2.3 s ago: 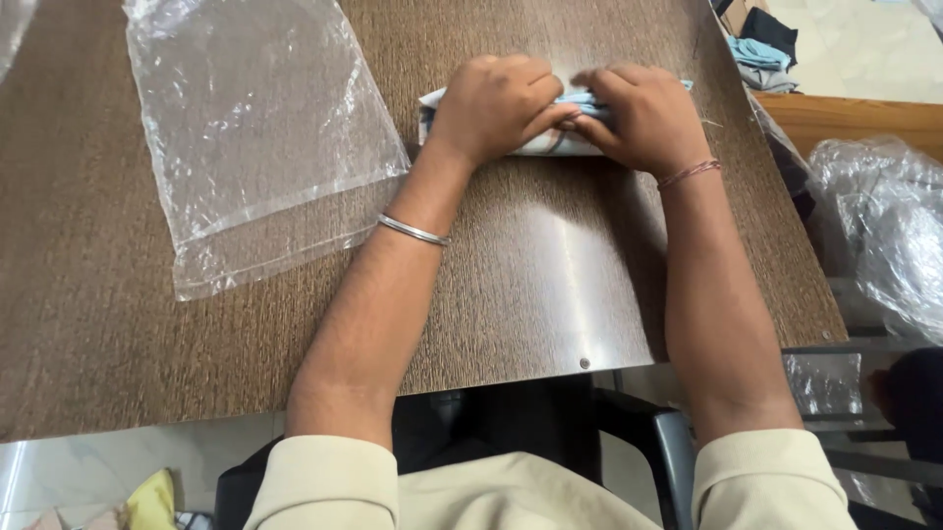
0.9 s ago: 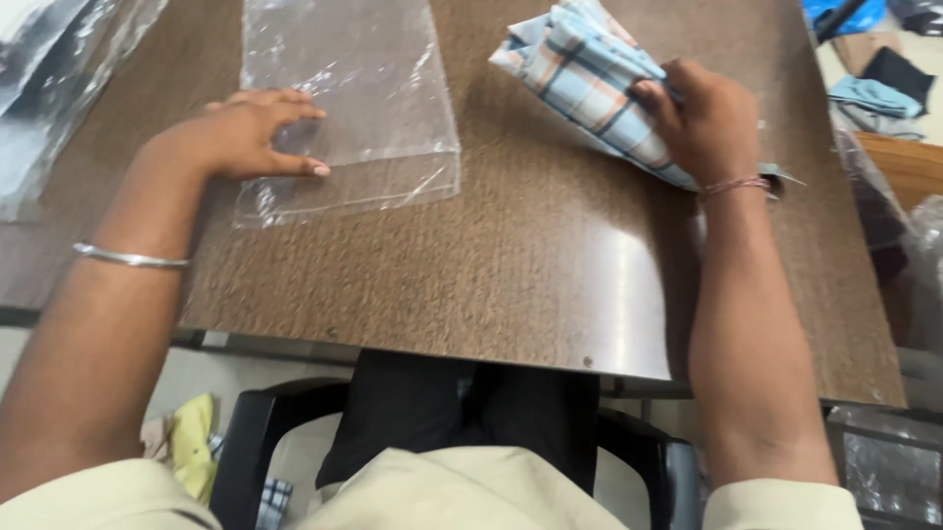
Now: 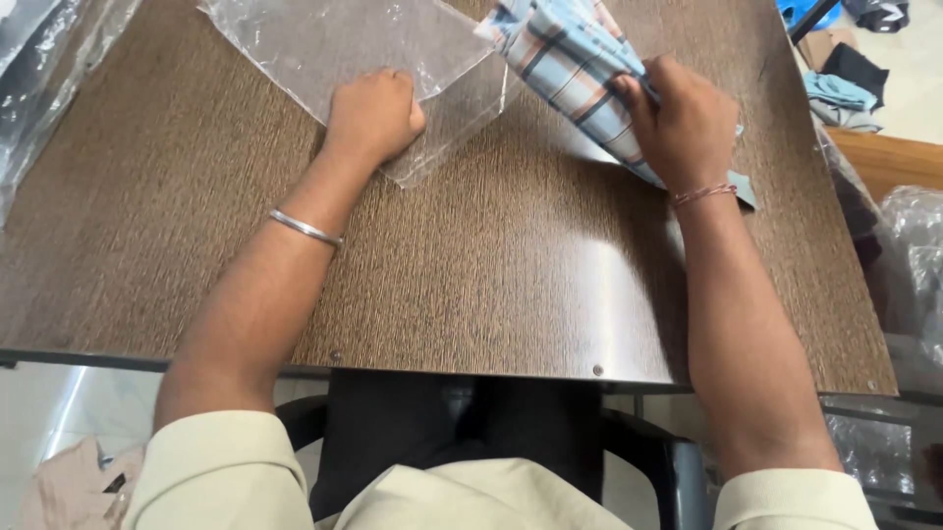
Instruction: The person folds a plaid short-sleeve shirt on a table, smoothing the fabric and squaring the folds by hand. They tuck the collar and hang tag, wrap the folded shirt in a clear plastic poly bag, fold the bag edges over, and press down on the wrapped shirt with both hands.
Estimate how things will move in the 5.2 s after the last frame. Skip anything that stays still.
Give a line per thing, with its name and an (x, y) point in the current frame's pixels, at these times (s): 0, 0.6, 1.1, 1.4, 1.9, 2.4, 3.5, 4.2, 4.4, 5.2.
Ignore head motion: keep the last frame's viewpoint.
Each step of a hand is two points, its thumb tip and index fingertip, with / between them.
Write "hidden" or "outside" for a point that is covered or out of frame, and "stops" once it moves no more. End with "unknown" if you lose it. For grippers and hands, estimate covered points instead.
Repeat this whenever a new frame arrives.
blue plaid shirt: (601, 85) (549, 113) (541, 108) (533, 110) (530, 102) (521, 99) (510, 134) (535, 93) (534, 87) (512, 88)
clear plastic poly bag: (368, 59) (368, 47) (383, 36) (392, 34) (400, 53) (443, 61) (465, 73) (515, 81) (518, 84) (507, 97)
left hand: (404, 103)/(396, 95) (402, 58)/(392, 43) (423, 62)/(414, 60) (443, 69)/(435, 61) (482, 97)/(477, 88) (517, 122)/(517, 104) (507, 127)/(524, 89) (524, 147)/(551, 123) (525, 149)/(552, 124) (467, 188)/(509, 98)
right hand: (620, 82)/(645, 82) (566, 114)/(592, 106) (548, 118)/(577, 114) (539, 121)/(570, 118) (541, 111)/(575, 111) (536, 115)/(563, 103) (522, 169)/(551, 156) (555, 150)/(563, 142) (553, 151)/(559, 142) (535, 175)/(546, 125)

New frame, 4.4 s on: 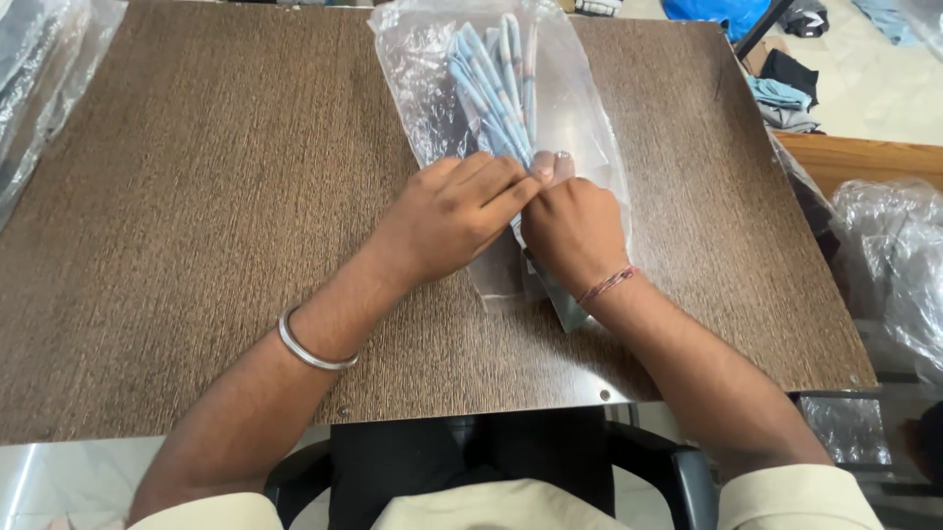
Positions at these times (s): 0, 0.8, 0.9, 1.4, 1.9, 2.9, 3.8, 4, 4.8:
blue plaid shirt: (513, 132) (491, 135) (489, 135) (495, 118) (502, 81) (476, 91) (457, 117) (462, 109) (447, 107)
clear plastic poly bag: (504, 141) (491, 147) (492, 148) (495, 143) (499, 120) (481, 118) (470, 138) (470, 131) (458, 135)
left hand: (514, 200)/(539, 175) (455, 236)/(491, 148) (450, 224)/(488, 142) (474, 209)/(518, 155) (458, 176)/(524, 150) (438, 191)/(436, 135) (430, 204)/(455, 144) (432, 199)/(460, 147) (445, 205)/(464, 147)
right hand: (538, 194)/(542, 183) (522, 218)/(528, 168) (531, 208)/(535, 171) (534, 198)/(534, 153) (540, 148)/(535, 81) (492, 180)/(498, 119) (481, 216)/(473, 166) (484, 204)/(474, 155) (491, 208)/(478, 160)

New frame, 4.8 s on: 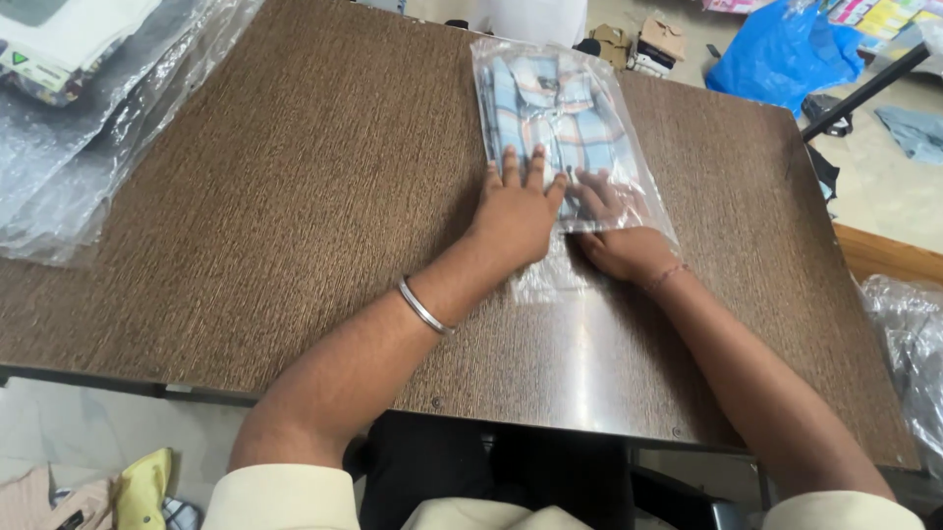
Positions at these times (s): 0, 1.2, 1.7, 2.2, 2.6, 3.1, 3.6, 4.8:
blue plaid shirt: (553, 132) (551, 131) (544, 133) (557, 130) (577, 147) (581, 149) (582, 141) (577, 152)
clear plastic poly bag: (560, 159) (556, 161) (553, 156) (570, 156) (586, 168) (588, 171) (589, 166) (584, 177)
left hand: (534, 219)/(560, 171) (567, 197)/(581, 166) (561, 201)/(570, 182) (544, 223)/(566, 174) (542, 222)/(569, 183) (542, 228)/(571, 188) (547, 232)/(573, 199) (548, 228)/(548, 190)
right hand: (573, 230)/(568, 185) (561, 146)/(572, 136) (542, 109)/(575, 107) (557, 89)/(584, 69) (582, 122)/(601, 114) (584, 127)/(613, 130) (581, 164)/(583, 152) (587, 186)/(603, 173)

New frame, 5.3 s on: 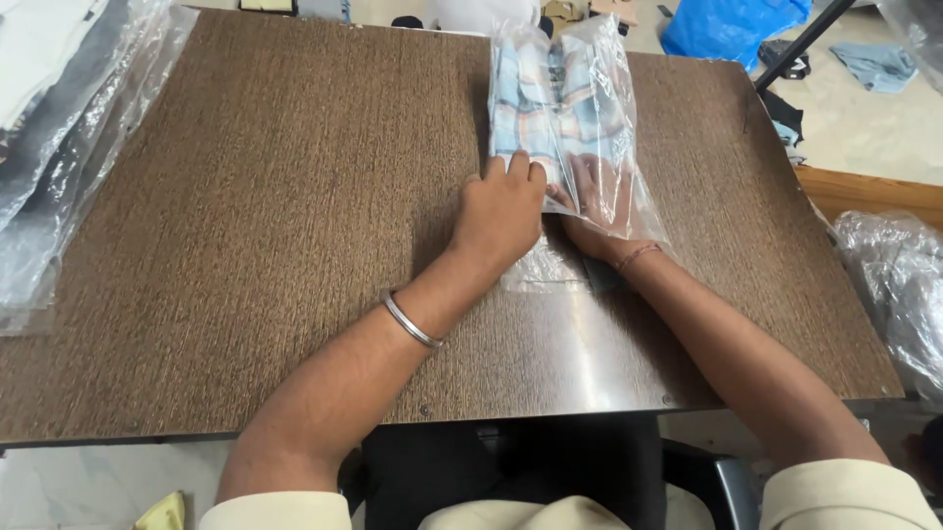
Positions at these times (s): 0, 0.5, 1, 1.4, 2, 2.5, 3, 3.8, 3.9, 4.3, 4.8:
blue plaid shirt: (560, 118) (574, 136) stops
clear plastic poly bag: (569, 147) (573, 156) (585, 153) (587, 155) (586, 156) (580, 158) (582, 154) (587, 160) (592, 162) (595, 153) (586, 161)
left hand: (528, 202)/(528, 181) (536, 200)/(533, 181) (562, 209)/(548, 192) (566, 200)/(548, 191) (549, 192)/(538, 188) (545, 205)/(538, 198) (553, 230)/(538, 207) (516, 228)/(522, 219) (512, 223)/(527, 217) (477, 213)/(504, 199) (489, 209)/(494, 205)
right hand: (555, 193)/(573, 159) (581, 255)/(601, 196) (596, 276)/(583, 233) (600, 264)/(592, 225) (601, 230)/(598, 193) (607, 208)/(603, 195) (611, 234)/(602, 208) (690, 233)/(658, 226) (691, 229)/(658, 222) (692, 226)/(667, 212) (677, 220)/(664, 213)

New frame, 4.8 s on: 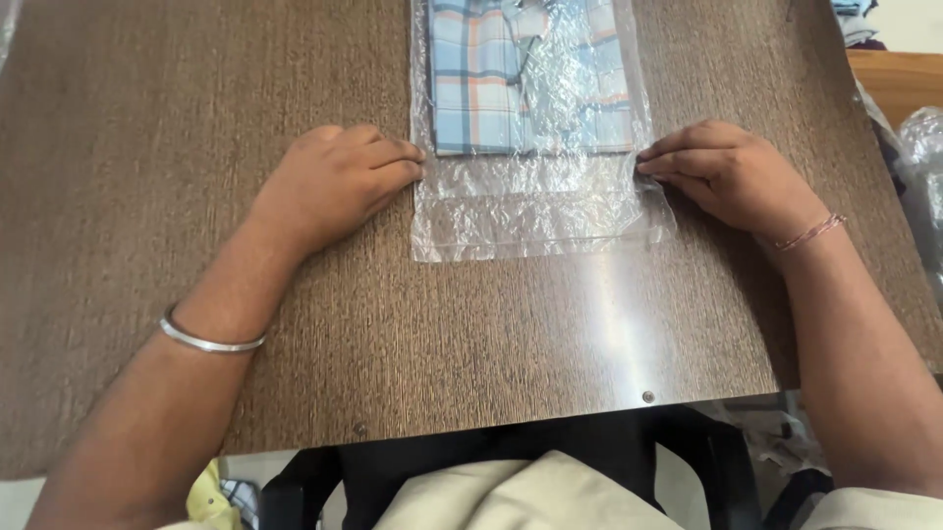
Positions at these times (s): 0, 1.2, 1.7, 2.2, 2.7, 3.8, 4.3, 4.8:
blue plaid shirt: (530, 62) (530, 62) (530, 62) (530, 62) (530, 62) (530, 62) (490, 88) (509, 154)
clear plastic poly bag: (533, 103) (523, 105) (528, 70) (513, 79) (510, 86) (501, 73) (493, 78) (512, 143)
left hand: (404, 181)/(412, 174) (416, 202)/(423, 184) (409, 175)/(399, 165) (404, 165)/(397, 166) (402, 158)/(389, 169) (392, 181)/(402, 140) (400, 180)/(402, 151) (396, 272)/(408, 224)
right hand: (662, 174)/(645, 166) (659, 192)/(654, 183) (654, 195)/(658, 187) (646, 177)/(658, 183) (643, 154)/(651, 178) (634, 128)/(653, 131) (493, 66)/outside (502, 124)/(550, 56)

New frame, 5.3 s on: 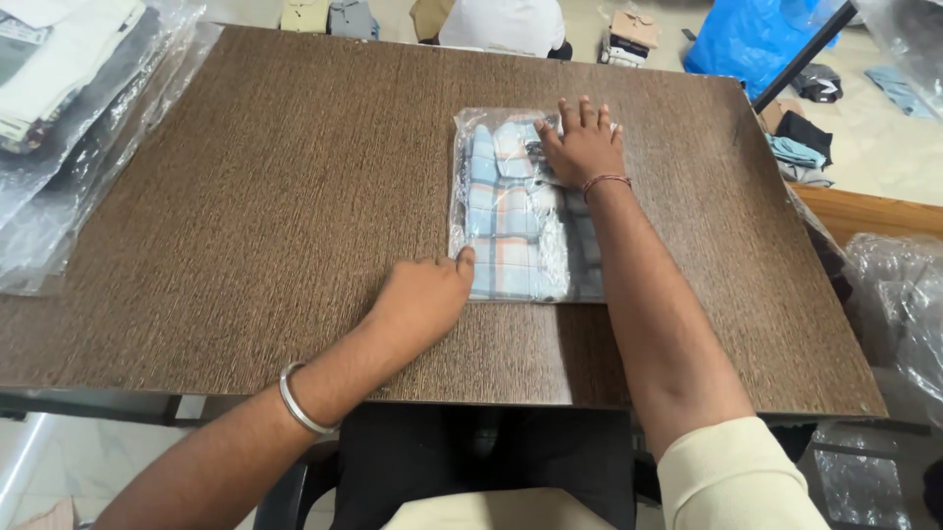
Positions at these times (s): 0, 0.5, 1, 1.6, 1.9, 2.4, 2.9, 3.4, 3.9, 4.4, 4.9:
blue plaid shirt: (533, 209) (551, 192) stops
clear plastic poly bag: (533, 206) (550, 189) stops
left hand: (450, 285)/(462, 250) (455, 267)/(457, 259) (538, 124)/(510, 81) (528, 130)/(488, 97) (537, 124)/(497, 94) (548, 122)/(508, 92) (554, 115)/(513, 88) (559, 103)/(548, 70) (551, 105)/(539, 80) (560, 119)/(553, 93) (548, 152)/(542, 123)
right hand: (540, 125)/(563, 98) (548, 123)/(569, 99) (551, 132)/(570, 103) (543, 126)/(572, 96) (553, 121)/(580, 93) (563, 119)/(591, 92) (568, 115)/(591, 90) (568, 94)/(573, 66) (561, 101)/(564, 80) (571, 118)/(574, 96) (557, 147)/(562, 122)

